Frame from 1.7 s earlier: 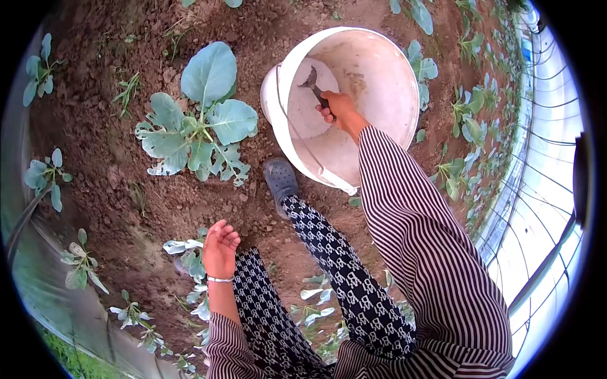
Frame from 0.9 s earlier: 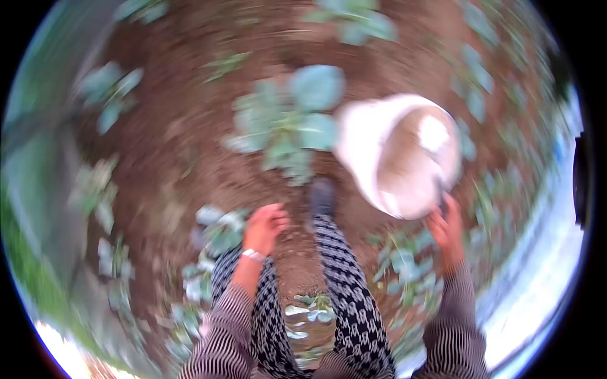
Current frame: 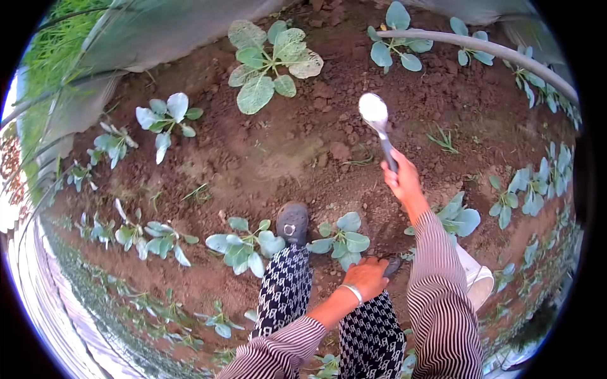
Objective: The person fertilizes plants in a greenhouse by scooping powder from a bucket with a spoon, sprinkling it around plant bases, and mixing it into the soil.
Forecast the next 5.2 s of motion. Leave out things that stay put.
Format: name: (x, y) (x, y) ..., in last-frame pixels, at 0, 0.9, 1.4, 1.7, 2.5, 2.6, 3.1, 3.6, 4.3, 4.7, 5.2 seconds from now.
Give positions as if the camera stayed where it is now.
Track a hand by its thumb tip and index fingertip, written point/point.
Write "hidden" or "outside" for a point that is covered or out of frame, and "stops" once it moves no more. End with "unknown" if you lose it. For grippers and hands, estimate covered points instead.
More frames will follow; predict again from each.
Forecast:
metal spoon with gray handle: (382, 134) (350, 106) (376, 128) (370, 139) (245, 125) (248, 126) (364, 126) (406, 119) (344, 120) (342, 122) (333, 93)
left hand: (385, 280)/(384, 263) (373, 272)/(375, 253) (380, 272)/(380, 254) (385, 273)/(385, 257) (348, 272)/(355, 254) (354, 269)/(359, 253) (384, 287)/(387, 270) (403, 285)/(402, 269) (390, 281)/(389, 269) (381, 283)/(380, 275) (383, 280)/(384, 268)
right hand: (396, 153)/(388, 148) (360, 117)/(359, 119) (384, 143)/(383, 145) (382, 154)/(380, 154) (256, 133)/(258, 132) (260, 134)/(262, 134) (374, 141)/(370, 137) (408, 131)/(405, 125) (360, 140)/(356, 125) (353, 143)/(354, 129) (342, 112)/(344, 99)

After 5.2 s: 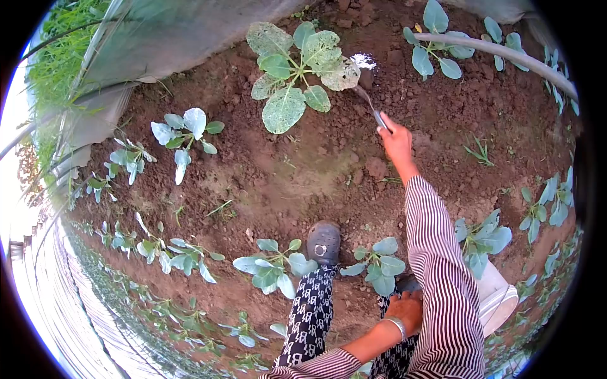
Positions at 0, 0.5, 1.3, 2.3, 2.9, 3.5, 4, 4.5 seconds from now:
metal spoon with gray handle: (371, 106) (403, 121) (389, 50) (489, 270) (490, 330) (471, 278) (484, 316) (512, 311)
left hand: (418, 314)/(419, 299) (419, 318)/(425, 302) (425, 313)/(424, 290) (393, 333)/(392, 319) (480, 346)/(482, 337) (489, 305)/(491, 296) (494, 313)/(505, 295) (493, 313)/(505, 292)
right hand: (382, 128)/(383, 113) (412, 150)/(412, 130) (385, 77)/(393, 62) (475, 304)/(483, 281) (482, 342)/(477, 344) (467, 280)/(463, 281) (478, 330)/(475, 326) (506, 330)/(504, 320)

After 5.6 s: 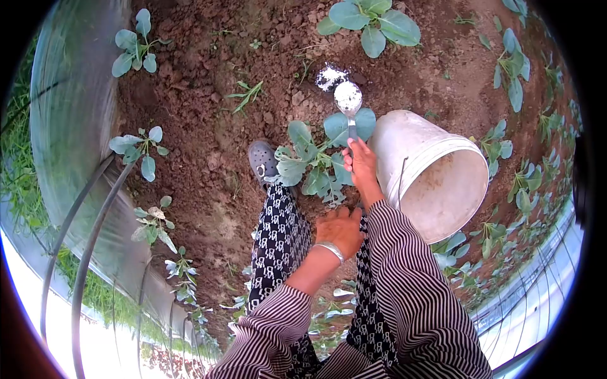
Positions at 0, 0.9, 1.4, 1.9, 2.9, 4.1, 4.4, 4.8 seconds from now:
metal spoon with gray handle: (351, 117) (177, 110) (226, 128) (455, 212) (435, 177) (167, 100) (158, 89) (187, 103)
left hand: (360, 235)/(355, 212) (356, 238)/(351, 216) (382, 240)/(379, 221) (392, 239)/(386, 216) (398, 223)/(384, 215) (355, 223)/(358, 211) (360, 224)/(359, 211) (345, 221)/(349, 208)
right hand: (350, 140)/(347, 138) (189, 124)/(190, 120) (241, 153)/(242, 144) (457, 240)/(449, 238) (437, 199)/(432, 198) (179, 110)/(182, 106) (172, 103)/(169, 89) (202, 99)/(195, 91)

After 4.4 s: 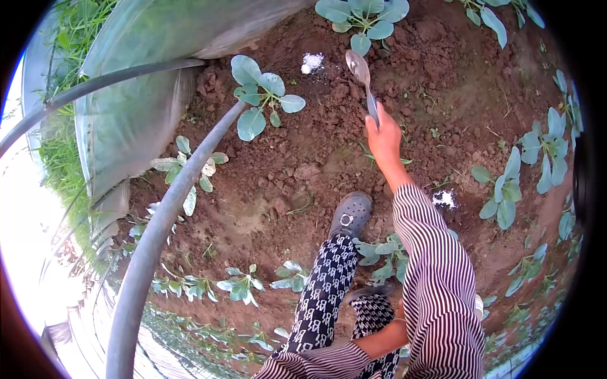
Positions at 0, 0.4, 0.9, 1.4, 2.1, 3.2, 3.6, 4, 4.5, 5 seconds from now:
metal spoon with gray handle: (368, 89) (359, 119) (321, 64) (322, 46) (313, 39) (468, 157) (445, 200) (489, 228) (479, 211) (449, 227)
right hand: (369, 117)/(377, 102) (379, 135)/(376, 119) (338, 83)/(338, 68) (344, 65)/(336, 46) (323, 70)/(328, 58) (473, 187)/(477, 170) (457, 222)/(454, 206) (479, 245)/(478, 241) (469, 235)/(478, 226) (448, 260)/(455, 242)

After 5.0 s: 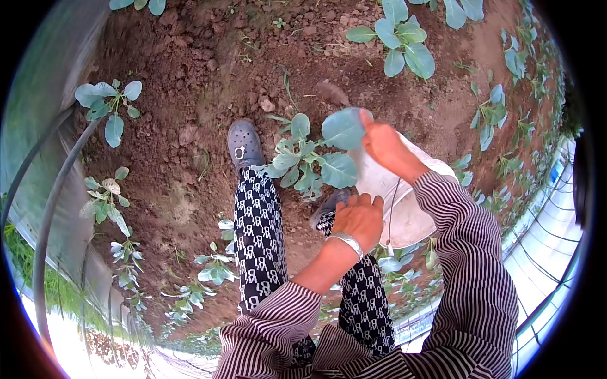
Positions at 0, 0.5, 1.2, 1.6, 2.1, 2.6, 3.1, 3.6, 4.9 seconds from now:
metal spoon with gray handle: (345, 101) (340, 56) (474, 151) (480, 229) (462, 277) (439, 309) (502, 273) hidden hidden
white plastic bucket: (400, 191) (400, 191) (400, 191) (400, 191) (405, 198) (469, 214) (530, 171) (558, 98) (571, 123)
left hand: (379, 222)/(374, 208) (377, 222)/(372, 207) (327, 260)/(318, 245) (411, 221)/(377, 198) (433, 231)/(431, 241) (510, 247)/(506, 265) (569, 217)/(567, 231) unknown
right hand: (367, 137)/(364, 114) (360, 85)/(352, 61) (472, 183)/(484, 158) (471, 249)/(469, 247) (454, 292)/(453, 288) (432, 318)/(431, 317) (496, 289)/(494, 283) unknown

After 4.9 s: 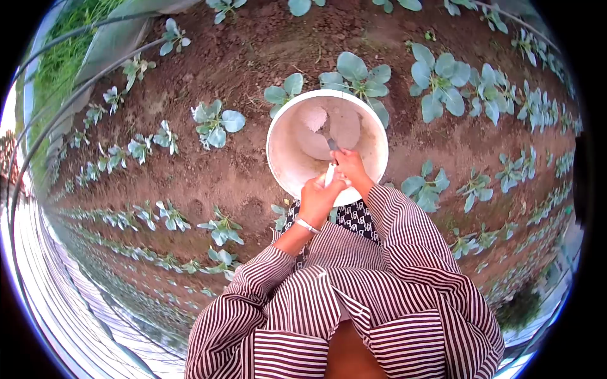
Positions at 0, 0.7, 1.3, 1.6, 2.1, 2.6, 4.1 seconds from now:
metal spoon with gray handle: (325, 134) (279, 133) (283, 20) (271, 5) (276, 3) (273, 5) (355, 5)
white plastic bucket: (327, 148) (254, 159) (262, 170) stops
left hand: (344, 181)/(343, 183) (229, 178)/(234, 191) (244, 191)/(249, 194) (247, 156)/(228, 156) (347, 100)/(346, 96) (347, 89)/(346, 86) (365, 85)/(362, 80)
right hand: (332, 152)/(334, 157) (307, 141)/(306, 146) (294, 26)/(293, 30) (277, 10)/(277, 13) (279, 8)/(282, 9) (279, 10)/(278, 12) (348, 10)/(347, 13)

